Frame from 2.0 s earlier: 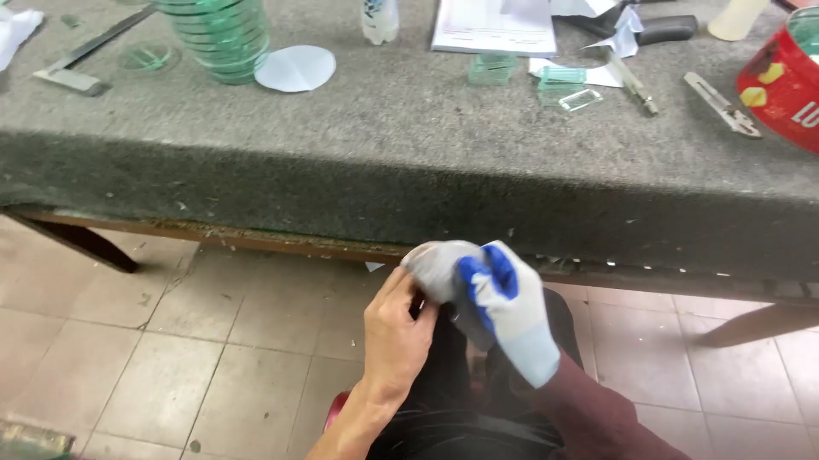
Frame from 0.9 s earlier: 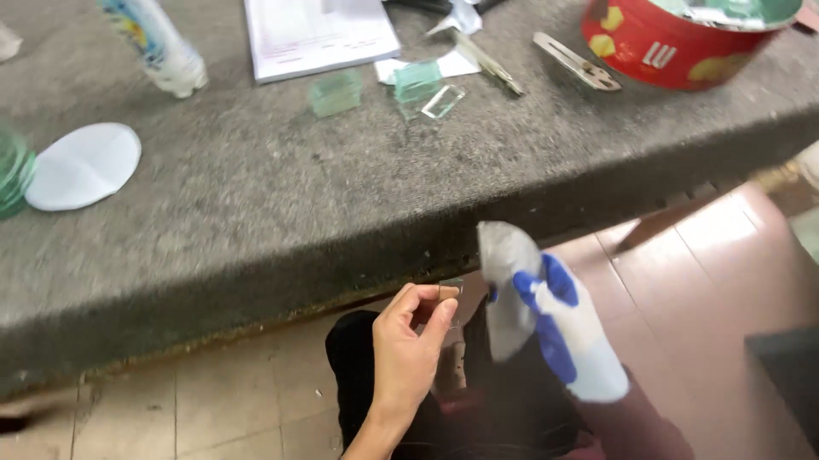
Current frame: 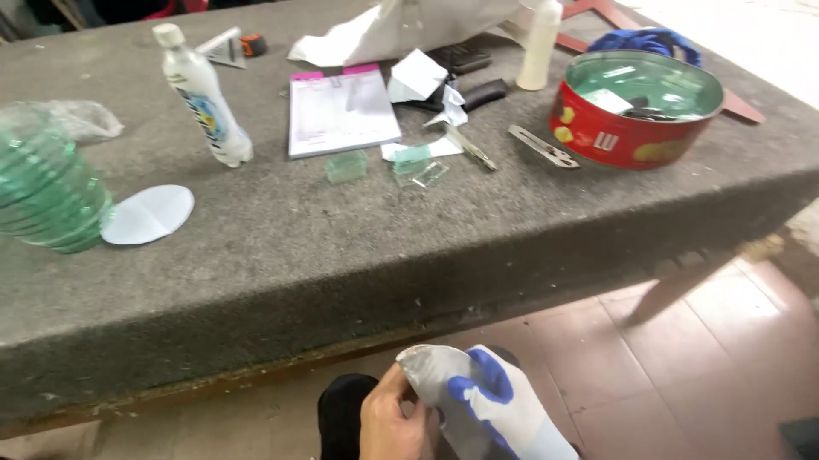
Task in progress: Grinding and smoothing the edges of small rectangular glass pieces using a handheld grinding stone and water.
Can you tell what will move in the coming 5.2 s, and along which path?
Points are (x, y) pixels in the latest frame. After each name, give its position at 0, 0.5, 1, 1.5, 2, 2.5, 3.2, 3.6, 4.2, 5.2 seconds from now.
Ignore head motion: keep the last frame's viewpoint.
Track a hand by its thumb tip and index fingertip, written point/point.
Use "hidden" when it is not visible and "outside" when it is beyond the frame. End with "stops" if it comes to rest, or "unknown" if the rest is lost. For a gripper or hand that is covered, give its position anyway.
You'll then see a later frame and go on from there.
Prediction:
grey half-disc grinding stone: (442, 387) (434, 374) (427, 379) (480, 369) (455, 408) (439, 405) (468, 396) (467, 398) (467, 402) (452, 412)
small rectangular glass piece: hidden hidden hidden (428, 381) (412, 412) (417, 403) (425, 390) (418, 389) (419, 390) hidden
left hand: (426, 399)/(432, 360) (419, 390)/(420, 387) (426, 396)/(422, 398) (428, 389)/(429, 392) (411, 402)/(408, 412) (427, 400)/(422, 380) (424, 392)/(418, 398) (415, 393)/(418, 391) (434, 394)/(431, 400) (430, 400)/(429, 401)
right hand: (453, 379)/(477, 382) (445, 372)/(447, 364) (437, 379)/(445, 382) (486, 347)/(483, 346) (462, 398)/(467, 384) (442, 397)/(431, 398) (469, 373)/(470, 369) (465, 376)/(469, 375) (474, 382)/(477, 368) (462, 399)/(470, 371)

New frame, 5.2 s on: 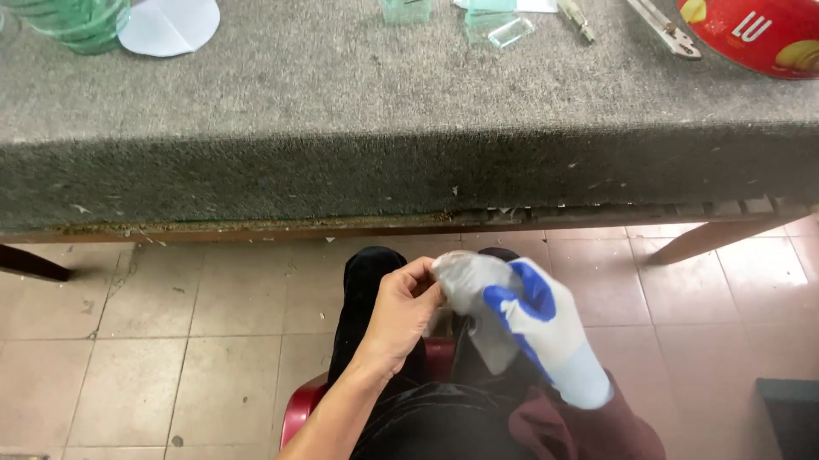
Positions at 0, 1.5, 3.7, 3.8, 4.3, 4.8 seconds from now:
grey half-disc grinding stone: (477, 299) (493, 284) (487, 255) (433, 269) (344, 293) (312, 325)
small rectangular glass piece: hidden (471, 292) (388, 84) stops
Revive plastic water bottle: outside outside outside (43, 397) (100, 405) (24, 337)
left hand: (467, 282)/(465, 282) (475, 281)/(471, 288) (116, 325)/(55, 279) (139, 392)/(95, 345) (167, 387)/(166, 358) (128, 308)/(143, 297)
right hand: (491, 289)/(504, 266) (503, 263)/(499, 252) (449, 254)/(446, 281) (418, 250)/(420, 277) (304, 288)/(304, 325) (309, 296)/(305, 335)

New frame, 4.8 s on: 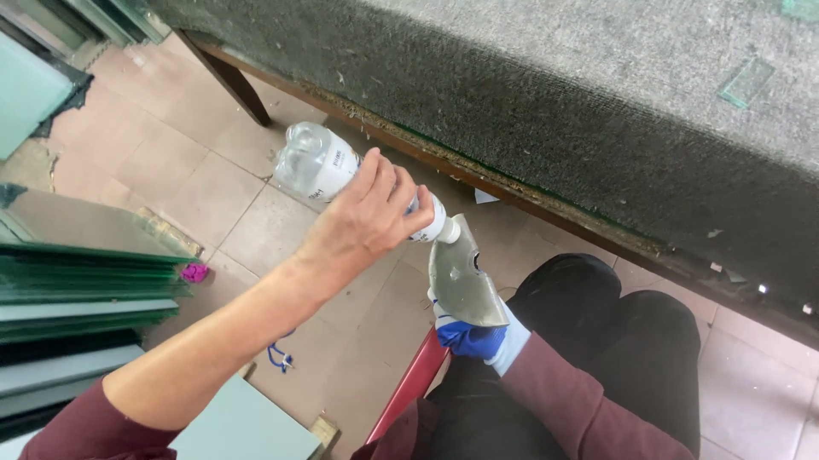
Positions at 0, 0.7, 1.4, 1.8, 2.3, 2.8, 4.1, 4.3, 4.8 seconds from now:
grey half-disc grinding stone: (459, 276) (462, 263) (463, 275) (503, 229) outside hidden (709, 317) (695, 330) (683, 344)
small rectangular glass piece: (746, 82) (746, 82) (746, 82) (746, 82) (746, 82) hidden hidden (756, 300) (730, 319)
Revive plastic water bottle: (361, 183) (396, 239) (409, 217) outside outside outside stops
left hand: (401, 193)/(422, 192) (444, 276)/(467, 253) (419, 232)/(450, 196) outside outside (735, 92)/(726, 68) (735, 317)/(737, 304) (742, 322)/(743, 307) (718, 343)/(726, 328)
right hand: (472, 250)/(446, 280) (497, 297)/(471, 321) (486, 260)/(467, 287) (526, 214)/(513, 222) outside outside (731, 331)/(780, 314) (718, 335)/(761, 315) (701, 354)/(731, 341)

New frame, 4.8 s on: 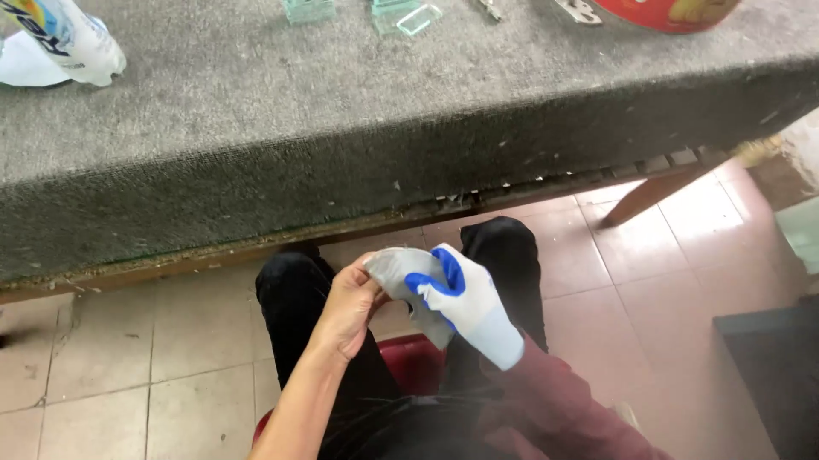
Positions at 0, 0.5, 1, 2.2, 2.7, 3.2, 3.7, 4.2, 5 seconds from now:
grey half-disc grinding stone: (407, 284) (415, 263) (424, 257) (437, 255) (438, 279) (448, 267) (438, 295) (440, 306) (430, 308)
small rectangular glass piece: (396, 255) (401, 275) (410, 276) (408, 265) (402, 277) (406, 288) (403, 309) (402, 311) (406, 327)
left hand: (404, 274)/(404, 258) (396, 264)/(395, 255) (408, 263)/(407, 249) (401, 261)/(400, 248) (410, 273)/(409, 261) (408, 294)/(401, 287) (411, 310)/(410, 301) (400, 320)/(399, 310) (407, 325)/(406, 317)
right hand: (420, 282)/(432, 257) (430, 259)/(437, 245) (436, 255)/(441, 243) (444, 245)/(454, 230) (445, 257)/(453, 249) (454, 258)/(466, 241) (448, 285)/(462, 265) (442, 293)/(452, 282) (439, 297)/(451, 283)

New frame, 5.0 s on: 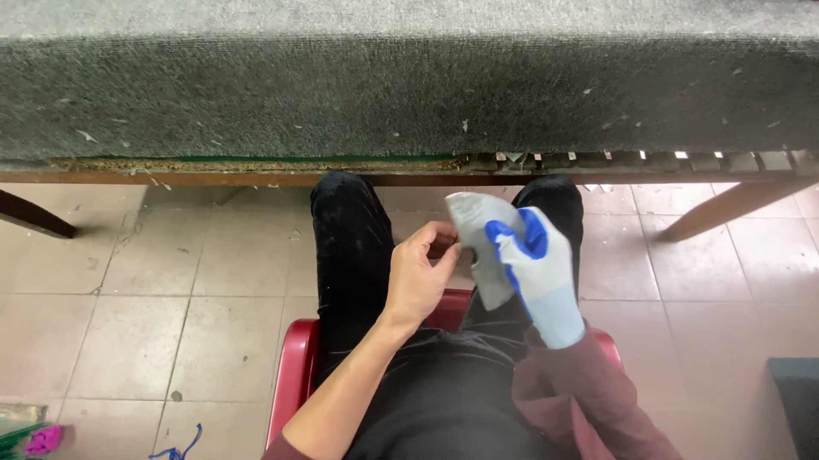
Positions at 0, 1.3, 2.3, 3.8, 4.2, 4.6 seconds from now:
grey half-disc grinding stone: (484, 243) (496, 245) (476, 233) (492, 238) (502, 238) (509, 240)
right hand: (496, 232)/(510, 223) (505, 228)/(517, 219) (497, 222)/(511, 235) (505, 226)/(514, 223) (511, 226)/(519, 213) (516, 219)/(525, 209)

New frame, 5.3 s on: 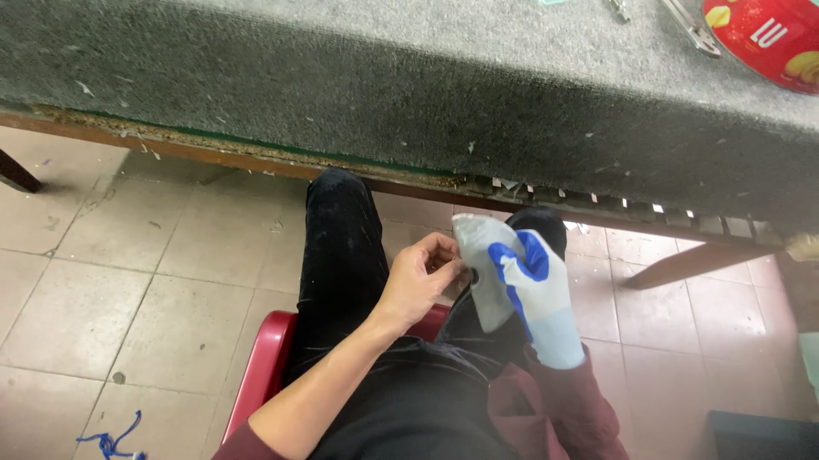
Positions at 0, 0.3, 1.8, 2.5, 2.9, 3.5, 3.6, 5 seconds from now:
grey half-disc grinding stone: (484, 266) (484, 268) (502, 275) (483, 269) (486, 261) (481, 259) (481, 264) (467, 263)
right hand: (497, 244)/(513, 236) (498, 247)/(514, 235) (502, 235)/(502, 243) (495, 246)/(500, 245) (497, 243)/(506, 238) (497, 253)/(501, 244) (498, 256)/(505, 245) (491, 257)/(494, 243)

